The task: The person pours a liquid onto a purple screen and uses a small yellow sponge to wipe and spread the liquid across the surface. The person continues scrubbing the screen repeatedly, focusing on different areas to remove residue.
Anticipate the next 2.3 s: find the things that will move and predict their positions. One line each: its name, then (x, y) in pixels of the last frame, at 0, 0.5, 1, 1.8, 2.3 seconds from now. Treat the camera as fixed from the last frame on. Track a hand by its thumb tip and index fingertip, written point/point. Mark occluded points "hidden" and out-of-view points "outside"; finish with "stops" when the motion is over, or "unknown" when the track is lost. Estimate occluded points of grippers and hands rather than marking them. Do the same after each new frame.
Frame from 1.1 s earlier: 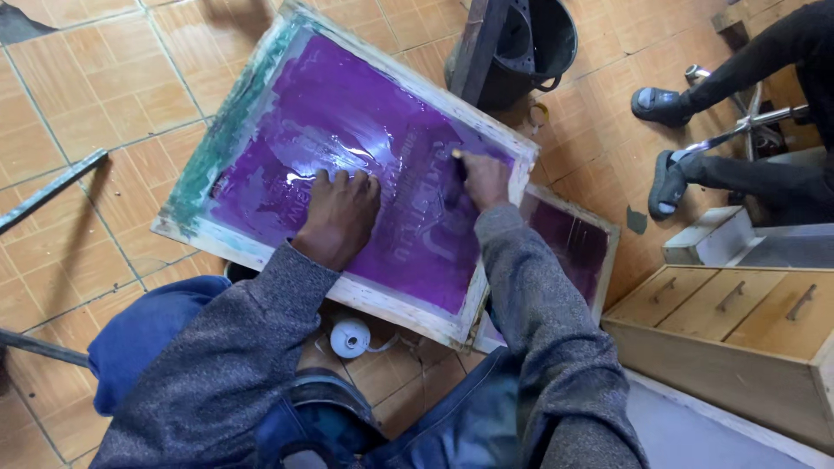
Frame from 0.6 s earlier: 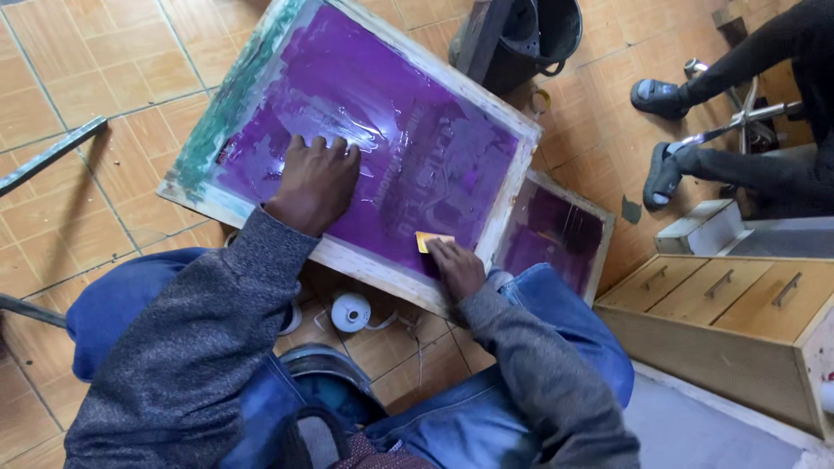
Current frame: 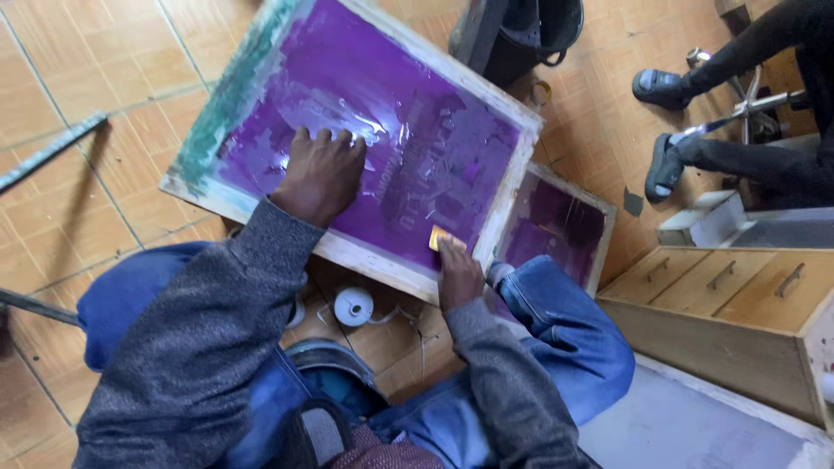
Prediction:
small yellow sponge: (446, 241) (448, 209) (465, 189) (482, 146) (435, 211)
right hand: (447, 261)/(439, 238) (455, 228)/(446, 208) (466, 204)/(456, 187) (490, 157)/(479, 147) (435, 221)/(428, 211)

